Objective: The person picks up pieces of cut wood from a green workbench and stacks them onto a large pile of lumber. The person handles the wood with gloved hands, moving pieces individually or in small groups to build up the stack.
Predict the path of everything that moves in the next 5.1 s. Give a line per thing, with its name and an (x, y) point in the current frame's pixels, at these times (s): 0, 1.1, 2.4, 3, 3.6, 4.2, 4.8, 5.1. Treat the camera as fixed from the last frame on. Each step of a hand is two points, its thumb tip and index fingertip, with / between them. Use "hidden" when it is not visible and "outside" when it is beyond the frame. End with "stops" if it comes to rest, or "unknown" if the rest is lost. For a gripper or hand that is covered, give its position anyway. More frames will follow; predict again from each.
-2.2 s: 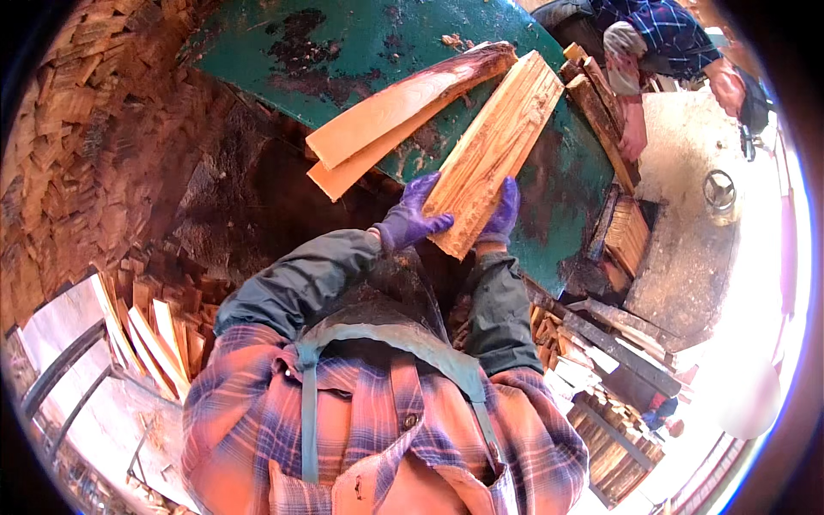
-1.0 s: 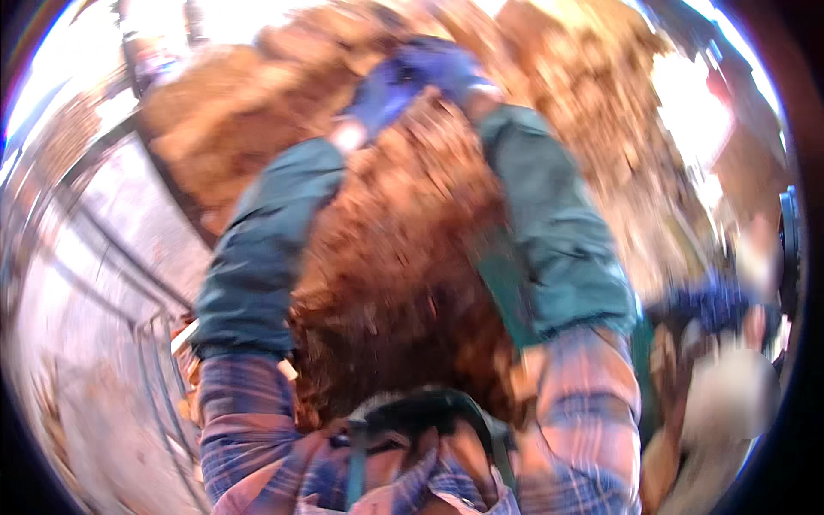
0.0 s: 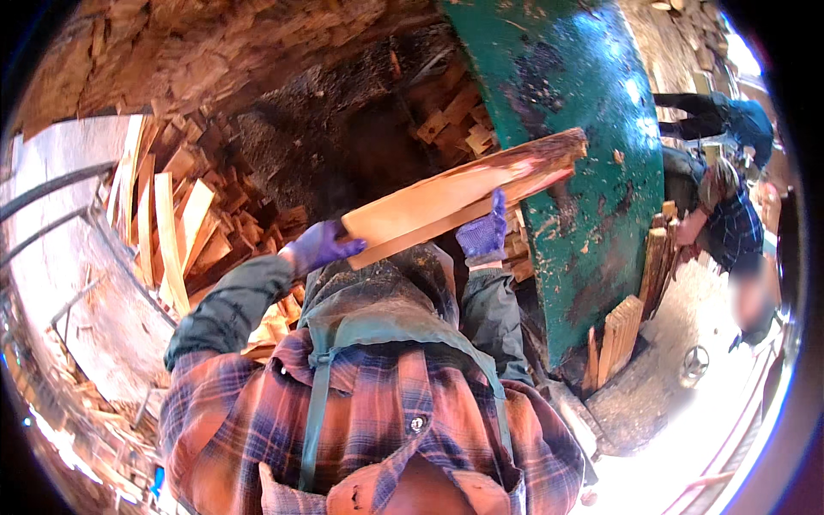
bundle of wooden slats: hidden (638, 344) (577, 285) (592, 296) (592, 296) (599, 304) hidden hidden
single wooden plank: hidden hidden hidden (529, 191) (168, 260) hidden hidden hidden
left hand: (365, 246)/(364, 228) (553, 299)/(564, 298) (507, 316)/(513, 276) (539, 207)/(537, 184) (157, 255)/(157, 249) (524, 316)/(543, 267) unknown
right hand: (498, 194)/(475, 179) (540, 335)/(540, 319) (545, 317)/(541, 308) (496, 271)/(518, 241) (461, 215)/(457, 193) (566, 305)/(553, 279) unknown

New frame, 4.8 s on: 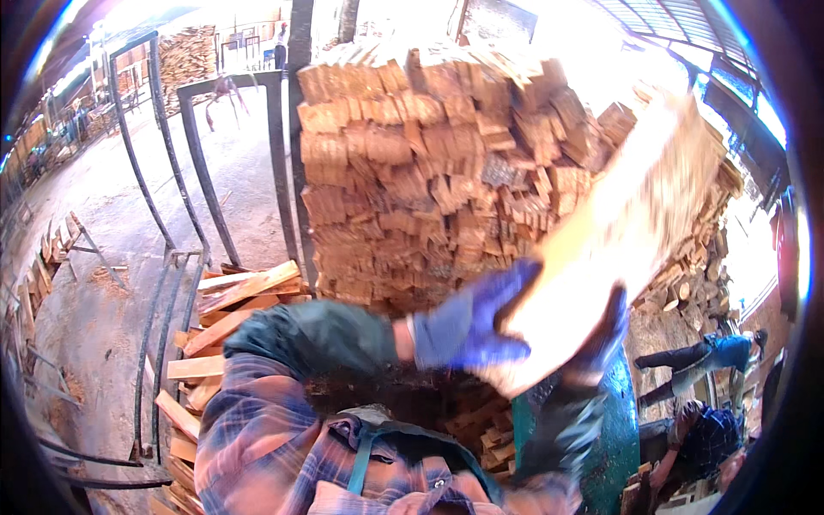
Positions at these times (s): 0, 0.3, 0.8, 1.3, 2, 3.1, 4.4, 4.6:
bundle of wooden slats: (605, 245) (407, 18) hidden hidden hidden hidden hidden hidden
bundle of wooden slats: hidden hidden outside outside outside (563, 487) (575, 486) (575, 486)
narrow wooden slat: hidden hidden hidden hidden hidden hidden (609, 502) (618, 486)
left hand: (524, 351)/(539, 264) outside (416, 367)/(427, 375) (578, 494)/(574, 497) outside (510, 489)/(513, 468) (521, 446)/(516, 451) (519, 454)/(517, 451)
right hand: (621, 291)/(595, 269) (466, 1)/(449, 6) (460, 347)/(459, 337) outside outside (506, 514)/outside (591, 514)/outside (596, 503)/(593, 502)

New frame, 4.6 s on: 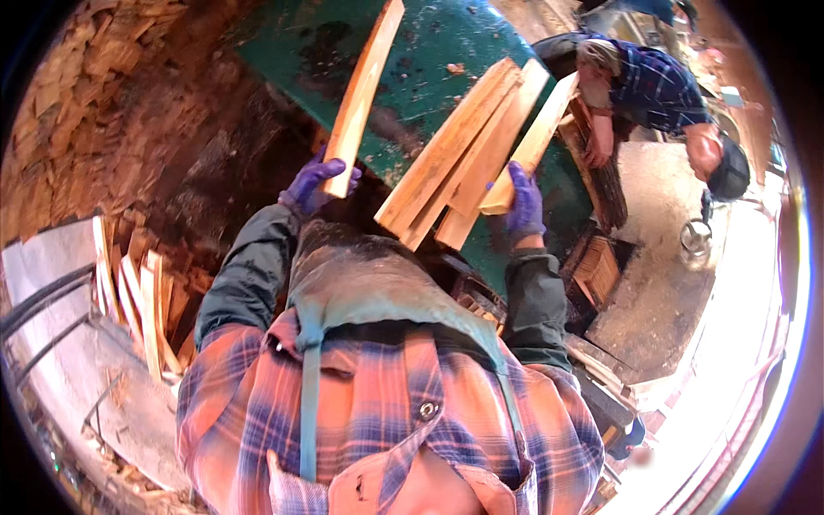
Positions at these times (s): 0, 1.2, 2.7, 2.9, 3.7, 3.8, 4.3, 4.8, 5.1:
bundle of wooden slats: (460, 154) (460, 154) (450, 139) (436, 31) hidden hidden hidden hidden hidden
bundle of wooden slats: hidden hidden (580, 291) (580, 291) (580, 291) (580, 291) (627, 266) (598, 243) (510, 169)
left hand: (342, 170)/(351, 159) (195, 309)/(205, 285) (426, 210)/(406, 143) (401, 190)/(350, 102) (155, 103)/(161, 94) (262, 107)/(273, 104) (540, 182)/(549, 168) (520, 178)/(515, 155) (399, 173)/(399, 150)
right hand: (511, 175)/(510, 169) (370, 220)/(358, 204) (458, 164)/(419, 147) (449, 113)/(411, 88) (194, 106)/(190, 100) (279, 122)/(278, 112) (524, 283)/(518, 274) (505, 198)/(506, 216) (418, 204)/(442, 210)

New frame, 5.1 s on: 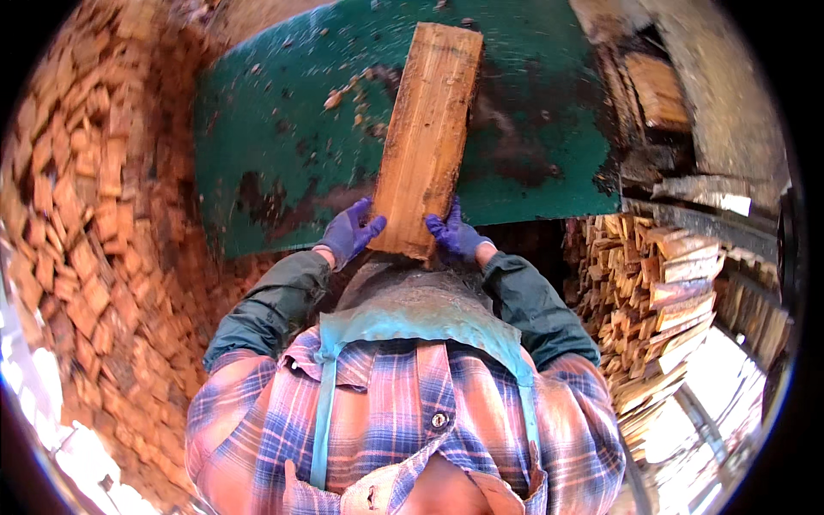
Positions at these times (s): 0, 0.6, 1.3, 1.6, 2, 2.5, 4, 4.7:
bundle of wooden slats: (427, 139) (394, 150) (382, 158) (355, 175) hidden (48, 399) hidden hidden
bundle of wooden slats: (657, 90) (657, 90) (657, 90) (657, 90) hidden hidden (608, 99) (390, 127)
left hand: (385, 218)/(372, 195) (400, 245)/(380, 219) (400, 239)/(381, 213) (394, 248)/(362, 220) (256, 337)/(187, 343) (66, 382)/(50, 392) (566, 66)/(549, 45) (322, 204)/(305, 196)
right hand: (429, 216)/(458, 190) (447, 234)/(454, 219) (438, 158)/(450, 140) (433, 147)/(419, 144) (157, 190)/(152, 184) (23, 348)/(25, 343) (588, 118)/(575, 120) (371, 218)/(374, 215)

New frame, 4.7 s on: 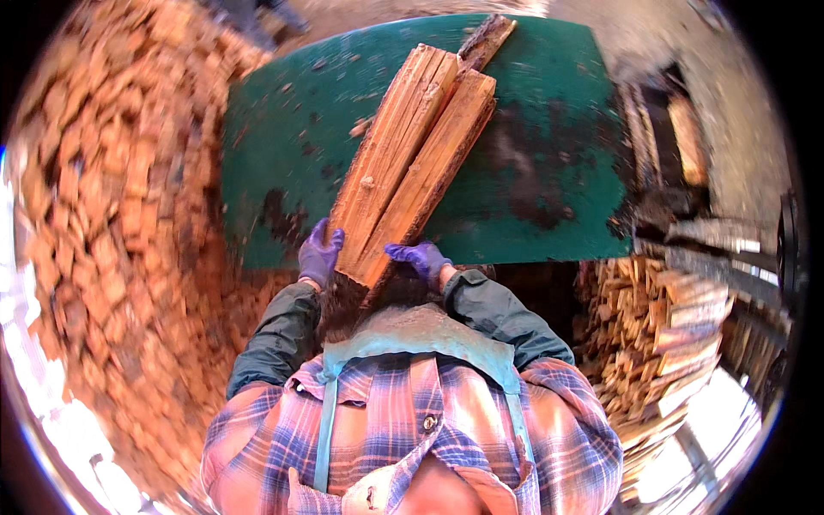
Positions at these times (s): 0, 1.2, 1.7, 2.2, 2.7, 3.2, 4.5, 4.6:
bundle of wooden slats: (409, 161) (363, 195) (373, 187) (359, 165) (359, 165) (359, 165) (197, 155) (171, 158)
single wooden plank: hidden (295, 200) (321, 198) (286, 259) (281, 388) hidden hidden hidden
bark-edged wood strip: hidden (409, 173) (399, 168) (315, 236) (289, 345) hidden hidden hidden
left hand: (340, 231)/(324, 221) (297, 241)/(297, 241) (354, 276)/(337, 254) (323, 309)/(326, 285) (319, 393)/(312, 375) (335, 415)/(334, 399) (264, 352)/(204, 334) (246, 359)/(187, 347)
right hand: (386, 249)/(389, 245) (408, 201)/(418, 199) (409, 198)/(414, 198) (319, 265)/(336, 255) (302, 355)/(311, 344) (357, 298)/(353, 289) (231, 251)/(229, 236) (198, 263)/(199, 242)

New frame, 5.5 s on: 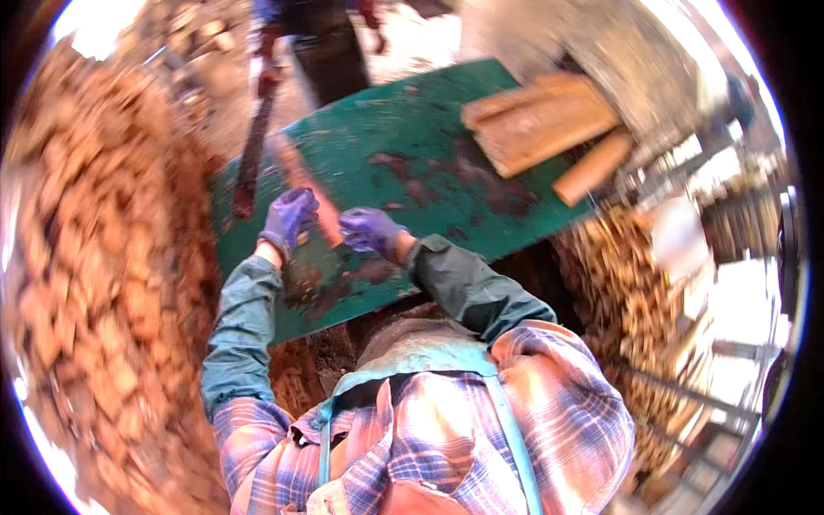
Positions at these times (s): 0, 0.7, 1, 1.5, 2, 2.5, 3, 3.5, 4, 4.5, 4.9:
bundle of wooden slats: (541, 122) (566, 119) (564, 132) (546, 181) (508, 188) (507, 199) (502, 203) (506, 191) (75, 303) hidden hidden
smooth flat plank: (592, 167) (592, 167) (570, 176) (563, 255) hidden hidden hidden hidden hidden hidden hidden
pale wooden plank: hidden hidden hidden hidden hidden (476, 193) (421, 184) (418, 196) stops
left hand: (311, 194)/(313, 190) (492, 123)/(475, 110) (483, 149)/(468, 143) (456, 211)/(451, 204) (479, 254)/(463, 238) (495, 275)/(463, 249) (447, 243)/(434, 213) (489, 238)/(472, 215) (248, 261)/(197, 218) (137, 167)/(123, 158) (404, 142)/(407, 141)
right hand: (344, 218)/(339, 221) (590, 179)/(586, 185) (545, 184)/(541, 188) (541, 291)/(537, 284) (554, 244)/(540, 255) (546, 241)/(526, 247) (529, 245)/(507, 249) (512, 218)/(485, 221) (261, 84)/(226, 102) (108, 140)/(102, 148) (499, 212)/(488, 209)

